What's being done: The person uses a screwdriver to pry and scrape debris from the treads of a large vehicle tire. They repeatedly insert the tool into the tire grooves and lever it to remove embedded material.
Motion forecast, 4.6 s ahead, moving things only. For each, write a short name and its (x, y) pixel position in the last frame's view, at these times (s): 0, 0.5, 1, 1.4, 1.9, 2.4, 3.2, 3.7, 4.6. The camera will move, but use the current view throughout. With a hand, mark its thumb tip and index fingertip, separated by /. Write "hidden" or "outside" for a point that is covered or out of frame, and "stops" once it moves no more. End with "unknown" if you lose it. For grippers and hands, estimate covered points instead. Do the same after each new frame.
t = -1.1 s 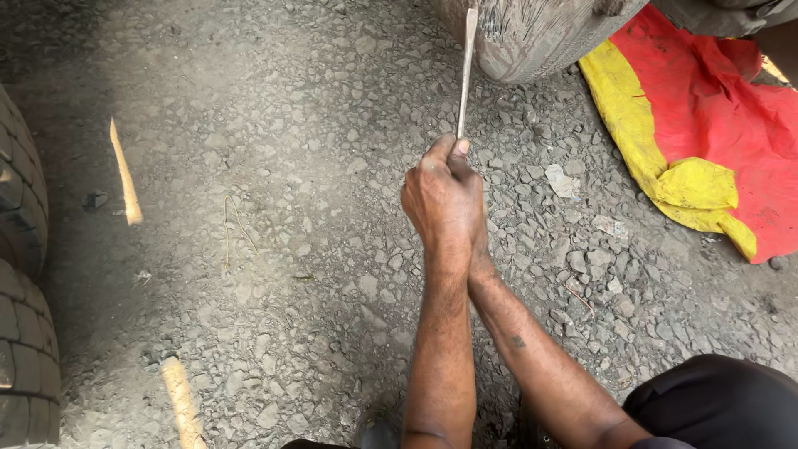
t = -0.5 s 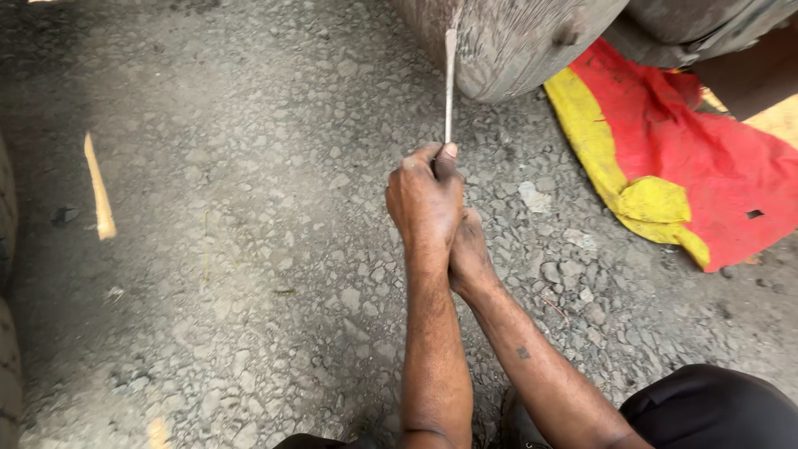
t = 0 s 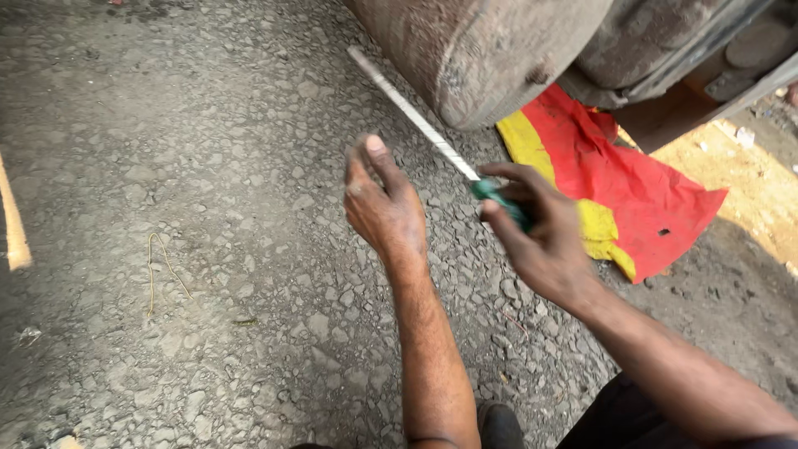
flathead screwdriver with green handle: (449, 151) (490, 147) (474, 168) (476, 181) (476, 190) (483, 193) (475, 175) (475, 183) (484, 152)
left hand: (370, 141)/(371, 141) (377, 146)/(377, 151) (442, 142)/(439, 133) (469, 153)/(457, 134) (471, 153)/(457, 137) (474, 152)/(459, 136) (475, 155)/(457, 129) (473, 152)/(454, 127) (484, 130)/(466, 103)
right hand: (478, 217)/(478, 187) (519, 208)/(523, 190) (503, 226)/(505, 210) (493, 237)/(482, 213) (500, 228)/(478, 238) (508, 232)/(481, 221) (494, 221)/(467, 214) (496, 228)/(470, 219) (506, 207)/(477, 202)

